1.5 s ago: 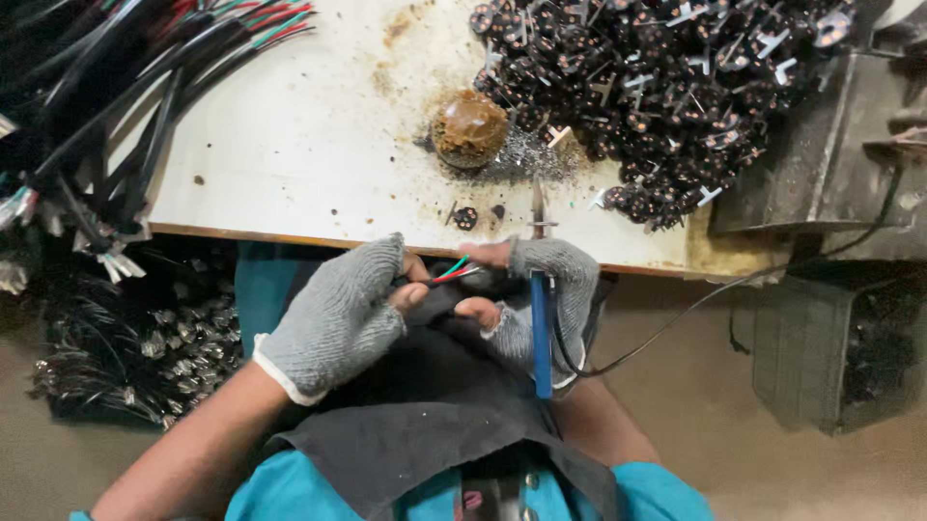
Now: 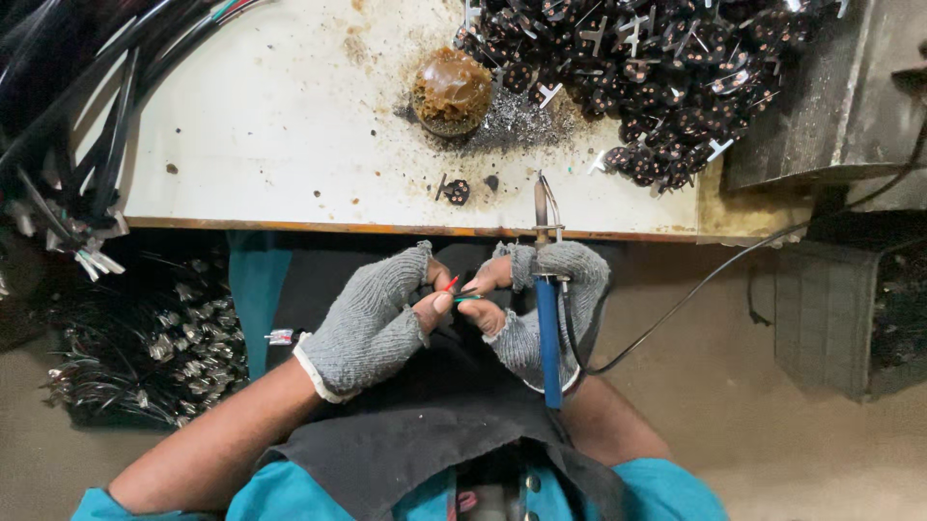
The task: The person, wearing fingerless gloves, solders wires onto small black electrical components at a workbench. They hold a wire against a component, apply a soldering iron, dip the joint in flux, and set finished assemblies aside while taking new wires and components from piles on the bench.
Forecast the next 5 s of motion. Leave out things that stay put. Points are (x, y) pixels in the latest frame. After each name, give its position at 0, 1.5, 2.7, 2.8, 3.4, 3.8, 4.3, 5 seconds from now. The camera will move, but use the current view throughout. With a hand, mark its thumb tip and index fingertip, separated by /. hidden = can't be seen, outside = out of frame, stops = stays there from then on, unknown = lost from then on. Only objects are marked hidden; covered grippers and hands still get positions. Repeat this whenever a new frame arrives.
blue-handled soldering iron: (546, 292) (527, 217) (530, 259) (531, 263) (528, 280) (520, 289) (529, 280) (522, 293)
black cable with red, green and black wires: (449, 291) (372, 97) (427, 214) (430, 214) (433, 212) (436, 210) stops
left hand: (448, 302)/(440, 297) (416, 109)/(395, 110) (443, 217)/(429, 215) (443, 219)/(428, 215) (444, 220)/(425, 214) (441, 229)/(420, 212) (446, 217)/(421, 209) (448, 212)/(428, 204)
right hand: (456, 300)/(483, 285) (473, 205)/(489, 190) (490, 266)/(507, 224) (491, 267)/(504, 234) (496, 265)/(491, 245) (492, 271)/(487, 252) (507, 268)/(501, 246) (497, 279)/(493, 262)

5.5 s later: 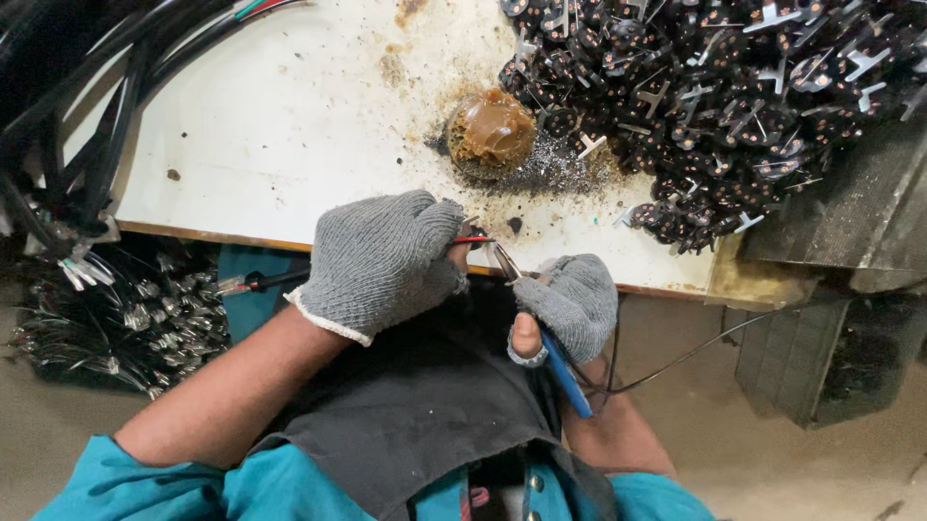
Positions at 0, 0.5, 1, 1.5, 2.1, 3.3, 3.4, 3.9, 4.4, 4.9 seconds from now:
blue-handled soldering iron: (539, 327) (538, 330) (544, 331) (532, 316) (555, 300) (568, 276) (567, 274) (626, 293) (590, 267) (575, 266)
black cable with red, green and black wires: (458, 240) (455, 239) (458, 241) (463, 238) (452, 233) (464, 248) (464, 248) (409, 212) (405, 134) (400, 134)
small round black component with metal tab: (474, 233) (474, 233) (474, 233) (474, 233) (482, 218) (474, 212) (473, 212) (405, 146) (412, 62) (405, 67)
left hand: (464, 244)/(442, 236) (463, 245)/(443, 238) (464, 245)/(442, 239) (467, 245)/(458, 232) (461, 247)/(454, 227) (463, 273)/(472, 255) (466, 273)/(470, 254) (450, 223)/(424, 225) (427, 150)/(416, 139) (430, 147)/(416, 138)
right hand: (518, 309)/(519, 286) (514, 316)/(513, 294) (515, 310)/(516, 288) (493, 293)/(499, 269) (520, 282)/(536, 251) (487, 262)/(539, 246) (488, 261)/(538, 241) (543, 257)/(624, 262) (528, 228)/(550, 223) (522, 229)/(533, 223)

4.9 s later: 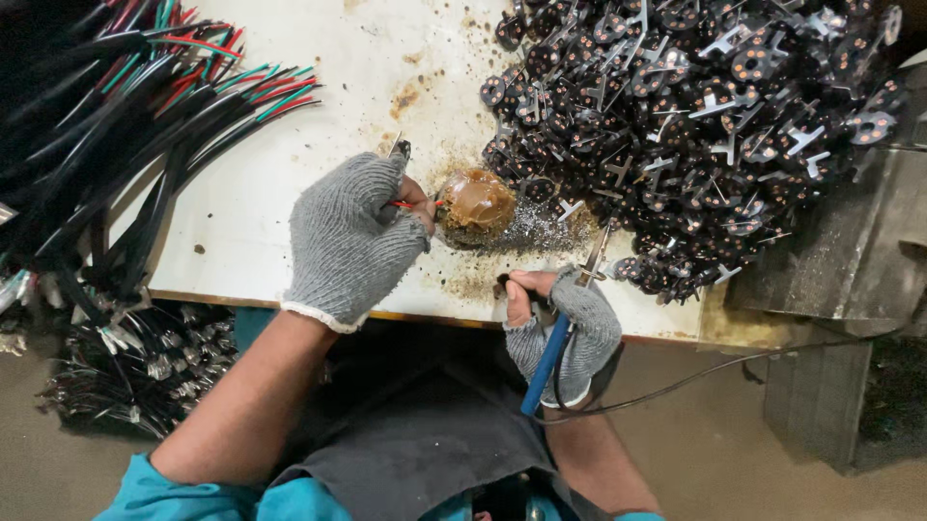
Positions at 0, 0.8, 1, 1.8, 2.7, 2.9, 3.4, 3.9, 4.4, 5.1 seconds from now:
blue-handled soldering iron: (563, 318) (554, 318) (555, 318) (512, 343) (520, 328) (519, 327) (532, 378) (523, 380) stops
black cable with red, green and black wires: (398, 204) (403, 200) (392, 206) (441, 334) (442, 296) (445, 296) (449, 296) stops
small round black component with metal tab: (401, 149) (404, 151) (393, 149) (472, 330) (469, 294) stops
left hand: (426, 214)/(413, 207) (433, 209)/(415, 204) (428, 208)/(406, 209) (448, 347)/(441, 333) (456, 305)/(439, 294) (456, 305)/(440, 291) (459, 298)/(441, 294) stops
right hand: (513, 284)/(522, 279) (506, 281)/(517, 275) (505, 285)/(518, 279) (478, 327)/(475, 312) (462, 320)/(482, 289) (460, 318)/(480, 287) (494, 377)/(506, 327) (501, 362)/(496, 338) (498, 359)/(497, 339) (497, 368)/(496, 347)

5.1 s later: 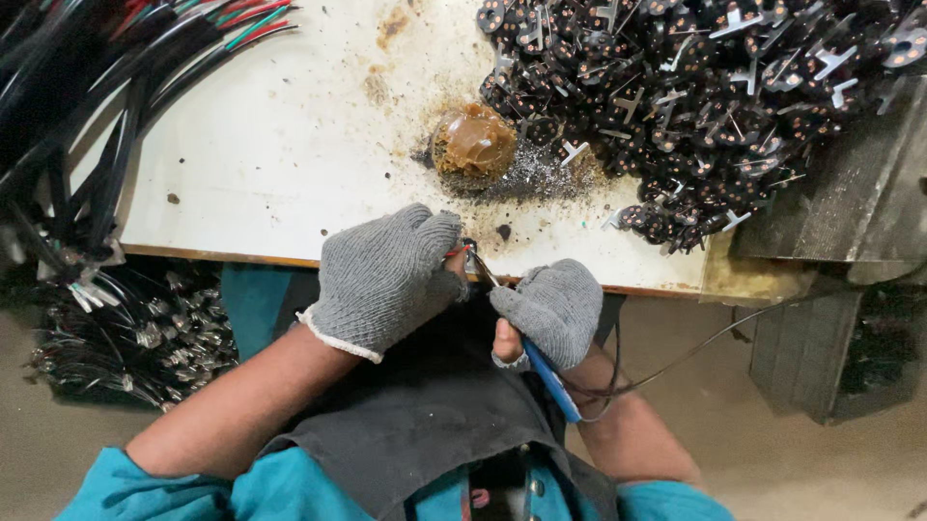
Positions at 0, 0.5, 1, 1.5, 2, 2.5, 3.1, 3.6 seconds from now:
blue-handled soldering iron: (523, 339) (524, 332) (541, 343) (550, 353) (681, 257) (646, 265) (594, 283) (549, 287)
small round black component with metal tab: hidden hidden hidden hidden (633, 220) (563, 236) (537, 242) hidden
right hand: (496, 324)/(495, 302) (500, 317)/(495, 299) (511, 320)/(508, 299) (520, 340)/(517, 313) (630, 218)/(684, 213) (583, 234)/(651, 216) (564, 259)/(565, 260) (494, 269)/(499, 259)

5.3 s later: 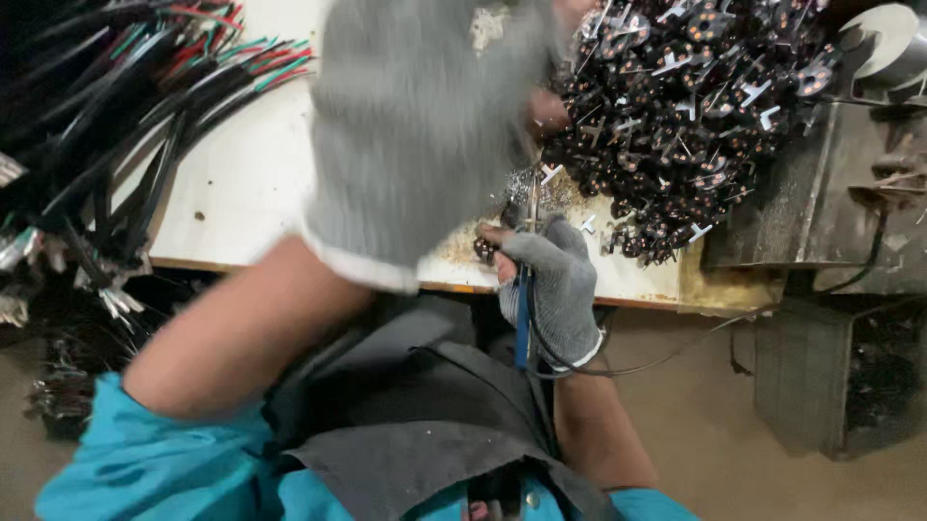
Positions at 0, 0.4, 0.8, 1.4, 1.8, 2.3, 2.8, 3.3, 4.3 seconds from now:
blue-handled soldering iron: (524, 272) (526, 276) (527, 271) (556, 328) (556, 341) (529, 364) (587, 323) (553, 322) (551, 328)
black cable with red, green and black wires: hidden hidden (117, 156) (436, 338) (445, 333) (445, 310) (422, 296) (438, 305) (440, 315)
left hand: (591, 169)/(571, 142) (204, 221)/(190, 223) (109, 197)/(71, 188) (381, 387)/(391, 334) (459, 346)/(444, 324) (452, 320)/(440, 297) (449, 306)/(437, 297) (455, 317)/(448, 304) (459, 332)/(445, 315)
right hand: (492, 248)/(493, 230) (474, 265)/(496, 254) (458, 278)/(493, 249) (479, 325)/(503, 309) (475, 329)/(473, 317) (477, 330)/(483, 320) (498, 306)/(511, 297) (472, 316)/(487, 304) (476, 329)/(486, 320)

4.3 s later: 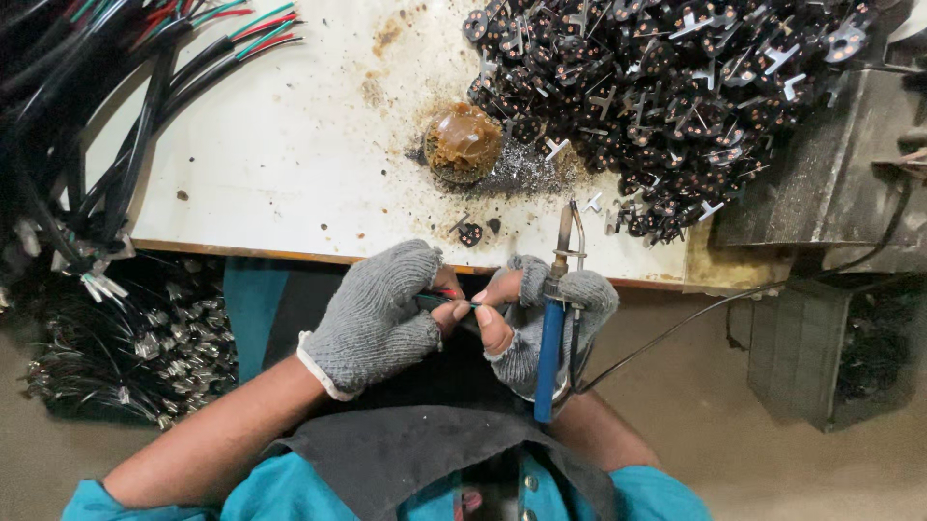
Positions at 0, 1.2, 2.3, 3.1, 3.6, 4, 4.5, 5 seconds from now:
blue-handled soldering iron: (553, 310) (507, 267) (523, 324) (524, 327) (511, 334) (511, 334) (546, 271) (539, 259)
black cable with red, green and black wires: (439, 297) (373, 203) (439, 244) stops
left hand: (459, 315)/(444, 297) (408, 213)/(390, 208) (447, 259)/(427, 244) (445, 261)/(441, 234) (456, 261)/(446, 235) (451, 260)/(444, 236) (447, 255)/(442, 232) (458, 257)/(446, 235)
right hand: (476, 311)/(486, 301) (454, 251)/(476, 232) (492, 307)/(491, 285) (500, 307)/(497, 285) (485, 310)/(493, 310) (485, 316)/(487, 299) (517, 270)/(535, 229) (462, 245)/(475, 239)

